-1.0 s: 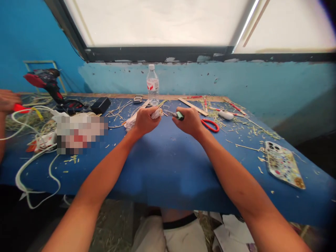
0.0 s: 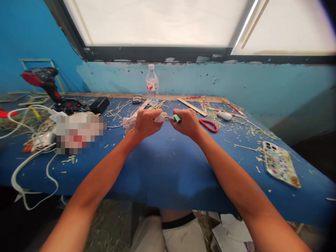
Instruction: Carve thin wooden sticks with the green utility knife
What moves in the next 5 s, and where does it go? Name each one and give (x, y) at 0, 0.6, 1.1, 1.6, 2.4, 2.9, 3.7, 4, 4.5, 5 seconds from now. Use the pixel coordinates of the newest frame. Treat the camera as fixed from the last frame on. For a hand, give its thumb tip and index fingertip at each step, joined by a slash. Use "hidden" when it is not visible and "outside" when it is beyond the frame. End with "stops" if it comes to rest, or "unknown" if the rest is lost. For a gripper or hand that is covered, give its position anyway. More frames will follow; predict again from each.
green utility knife: (176, 118) (175, 120) (175, 119) (174, 120) (185, 109) (181, 111) (178, 111) (180, 110) (177, 112) (175, 112)
wooden stick wrapped in pale pink cloth: (146, 120) (148, 121) (149, 121) (149, 122) (152, 122) (151, 119) (150, 118) (153, 118) (153, 121) (152, 121)
left hand: (161, 117)/(153, 122) (162, 118)/(156, 121) (162, 120)/(157, 123) (163, 121)/(157, 124) (168, 122)/(166, 118) (164, 111)/(162, 115) (163, 108)/(161, 114) (165, 109)/(165, 111) stops
right hand: (173, 118)/(176, 120) (170, 121)/(175, 123) (171, 121)/(176, 123) (168, 123)/(175, 124) (176, 101)/(179, 114) (175, 113)/(181, 118) (174, 113)/(178, 117) (177, 114)/(180, 117) (166, 113)/(177, 120) (168, 114)/(177, 121)

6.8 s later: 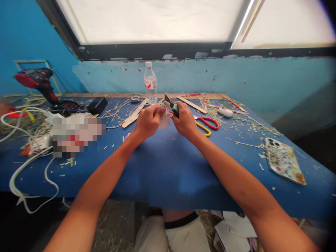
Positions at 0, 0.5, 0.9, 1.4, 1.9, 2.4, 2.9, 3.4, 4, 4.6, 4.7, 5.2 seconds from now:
green utility knife: (174, 109) (175, 109) (175, 109) (179, 105) (230, 111) (210, 144) (207, 149) (204, 149) (202, 149) stops
wooden stick wrapped in pale pink cloth: (150, 122) (151, 123) (150, 124) (151, 125) (150, 139) (158, 132) (164, 136) (165, 137) (164, 137) stops
left hand: (165, 107)/(159, 118) (166, 110)/(161, 119) (166, 111)/(162, 120) (168, 113)/(163, 121) (177, 138)/(169, 142) (180, 126)/(169, 134) (185, 136)/(174, 139) (186, 139)/(176, 141) (187, 140)/(176, 143) stops
right hand: (170, 111)/(172, 107) (171, 111)/(172, 108) (171, 112)/(172, 109) (172, 106)/(176, 105) (218, 119)/(225, 105) (201, 138)/(205, 143) (199, 145)/(204, 148) (200, 147)/(202, 148) (197, 144)/(201, 147) (197, 144)/(200, 148) (196, 144)/(201, 150) (196, 144)/(202, 153)

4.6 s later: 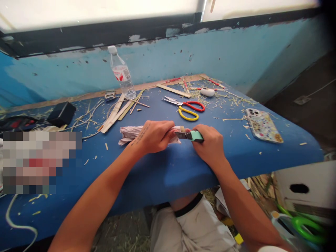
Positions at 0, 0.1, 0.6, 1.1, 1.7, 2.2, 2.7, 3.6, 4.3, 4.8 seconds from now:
green utility knife: (194, 136) (194, 136) (194, 138) (194, 139) (194, 139) (195, 138) (196, 136) (205, 127) (197, 137) (196, 137)
wooden stick wrapped in pale pink cloth: (150, 134) (150, 134) (150, 134) (151, 135) (150, 134) (150, 135) (152, 138) (144, 131) (153, 137) (151, 137)
left hand: (176, 132)/(168, 136) (175, 132)/(167, 136) (176, 133)/(167, 138) (177, 133)/(167, 139) (178, 133)/(167, 139) (178, 133)/(167, 140) (179, 130)/(168, 140) (163, 116)/(153, 132) (178, 132)/(169, 140) (177, 133)/(169, 140)
right hand: (188, 132)/(192, 135) (187, 132)/(193, 136) (187, 132)/(195, 139) (190, 133)/(194, 140) (191, 134)/(194, 140) (192, 135)/(194, 139) (194, 134)/(196, 137) (203, 127)/(205, 133) (195, 135)/(196, 138) (195, 136)/(195, 137)

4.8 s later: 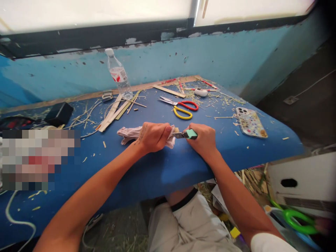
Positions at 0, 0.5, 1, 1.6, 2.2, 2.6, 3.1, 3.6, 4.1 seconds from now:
green utility knife: (189, 134) (190, 130) (193, 130) (190, 132) (195, 124) (193, 125) stops
left hand: (170, 129)/(164, 137) (170, 122)/(162, 134) (166, 122)/(160, 133) (170, 126)/(163, 137) (165, 122)/(160, 132) (166, 122)/(161, 132) stops
right hand: (188, 133)/(188, 134) (191, 127)/(191, 131) (190, 126)/(192, 132) (188, 130)/(189, 133) (193, 124)/(196, 127) (192, 124)/(194, 129) stops

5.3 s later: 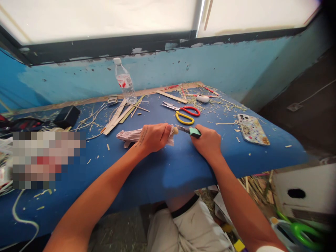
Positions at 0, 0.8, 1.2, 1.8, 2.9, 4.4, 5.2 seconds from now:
left hand: (171, 127)/(166, 135) (173, 129)/(166, 136) (172, 128)/(166, 136) (172, 128)/(166, 136) (172, 129)/(167, 136) (168, 122)/(163, 129) (171, 125)/(165, 131)

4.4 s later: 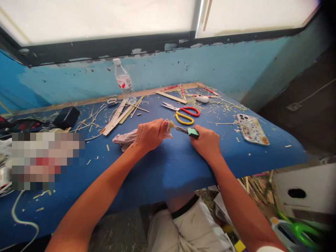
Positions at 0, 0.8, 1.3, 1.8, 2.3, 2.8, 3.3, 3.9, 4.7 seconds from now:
green utility knife: (191, 132) (191, 131) (191, 131) (191, 131) (191, 138) (191, 141) (191, 134) (192, 135) (191, 140)
wooden stick wrapped in pale pink cloth: (143, 134) (144, 135) (144, 135) (144, 135) (148, 138) (151, 141) (151, 137) (144, 135) (150, 139)
left hand: (167, 123)/(162, 130) (170, 126)/(164, 132) (170, 125)/(164, 131) (170, 126)/(164, 133) (171, 129)/(165, 140) (174, 135)/(164, 146) (172, 127)/(164, 138) (161, 123)/(156, 135) (173, 133)/(164, 143)
right hand: (193, 134)/(193, 135) (194, 133)/(194, 134) (193, 133)/(194, 134) (193, 133)/(193, 134) (187, 133)/(193, 140) (188, 136)/(191, 143) (192, 135)/(192, 136) (191, 132)/(192, 136) (187, 135)/(191, 140)

